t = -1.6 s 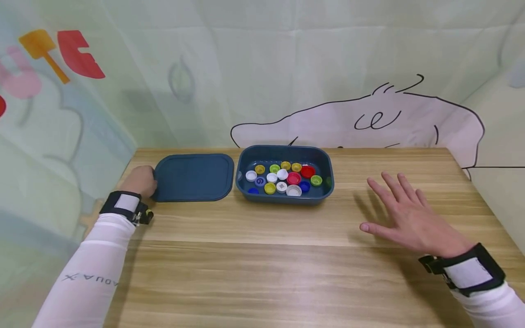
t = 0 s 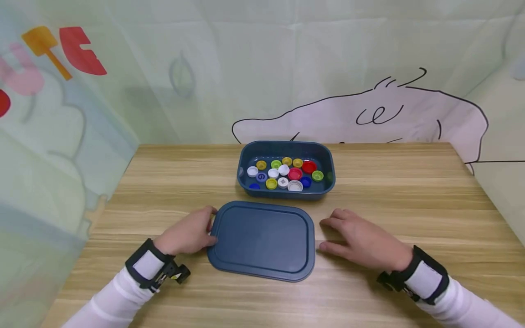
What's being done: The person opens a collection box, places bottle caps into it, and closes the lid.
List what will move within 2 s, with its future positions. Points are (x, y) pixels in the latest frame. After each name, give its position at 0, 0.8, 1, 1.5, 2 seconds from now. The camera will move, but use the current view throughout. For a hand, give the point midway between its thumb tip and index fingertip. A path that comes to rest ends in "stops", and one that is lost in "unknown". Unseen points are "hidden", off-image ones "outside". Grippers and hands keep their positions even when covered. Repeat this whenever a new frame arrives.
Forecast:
dark blue plastic lid: (262, 240) (271, 238) (272, 239) (271, 233) (280, 191)
left hand: (222, 225) (231, 228) (231, 228) (228, 223) (232, 179)
right hand: (326, 235) (329, 222) (329, 223) (331, 221) (344, 180)

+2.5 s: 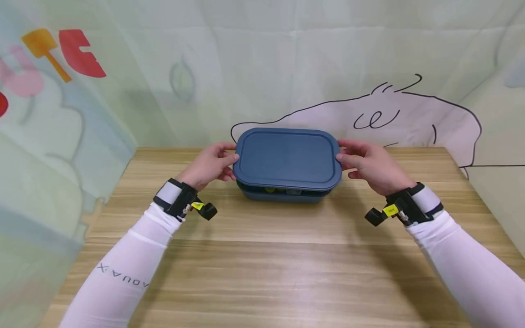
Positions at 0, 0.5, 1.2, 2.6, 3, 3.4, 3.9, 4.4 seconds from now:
dark blue plastic lid: (287, 159) (285, 162) (286, 168) (281, 184) (282, 184) (282, 185) (282, 190) (282, 190)
dark blue plastic box: (285, 194) (285, 194) (285, 198) (281, 214) (282, 215) (282, 216) (282, 220) (283, 222)
left hand: (244, 151) (247, 159) (248, 165) (241, 181) (240, 190) (240, 195) (240, 200) (242, 172)
right hand: (342, 150) (334, 155) (333, 161) (332, 176) (335, 186) (336, 195) (337, 198) (332, 173)

